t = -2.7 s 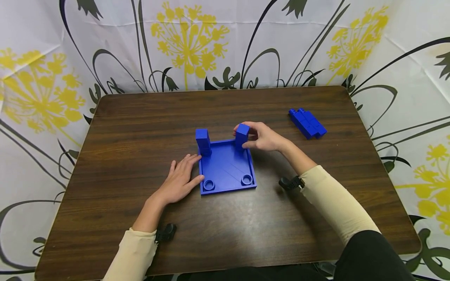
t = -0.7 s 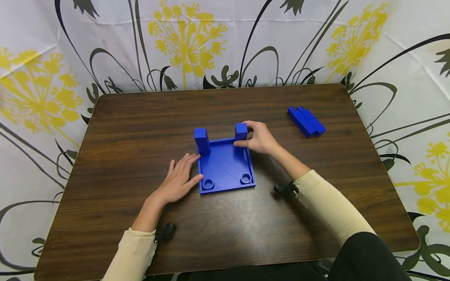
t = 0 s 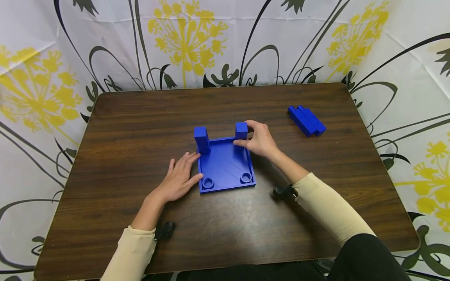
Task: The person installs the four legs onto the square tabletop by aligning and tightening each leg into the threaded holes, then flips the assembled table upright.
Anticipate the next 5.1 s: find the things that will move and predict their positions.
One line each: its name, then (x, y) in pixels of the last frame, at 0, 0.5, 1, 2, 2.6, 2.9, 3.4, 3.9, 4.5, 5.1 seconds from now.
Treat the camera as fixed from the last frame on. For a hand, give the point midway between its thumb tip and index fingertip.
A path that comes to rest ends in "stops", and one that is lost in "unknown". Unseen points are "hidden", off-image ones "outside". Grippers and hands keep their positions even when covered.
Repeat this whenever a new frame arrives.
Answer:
blue square table leg: (302, 122) (302, 122) (302, 122) (302, 122) (302, 122) (300, 125) (299, 127) (299, 129) (300, 117) (228, 156)
right hand: (229, 136) (229, 137) (228, 137) (292, 124) (295, 125) (295, 130) (293, 132) (292, 132) (291, 116) (220, 156)

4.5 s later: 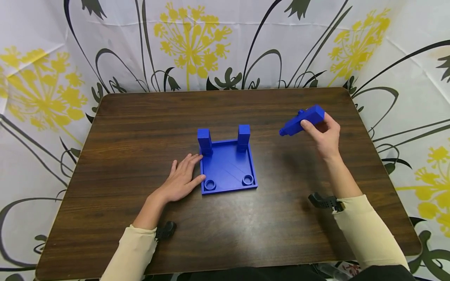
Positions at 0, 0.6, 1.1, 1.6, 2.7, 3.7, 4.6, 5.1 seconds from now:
blue square table leg: (303, 120) (233, 157) (210, 173) (205, 177) stops
right hand: (294, 119) (223, 157) (198, 173) (194, 177) (195, 177) (194, 182) (193, 180) (195, 176)

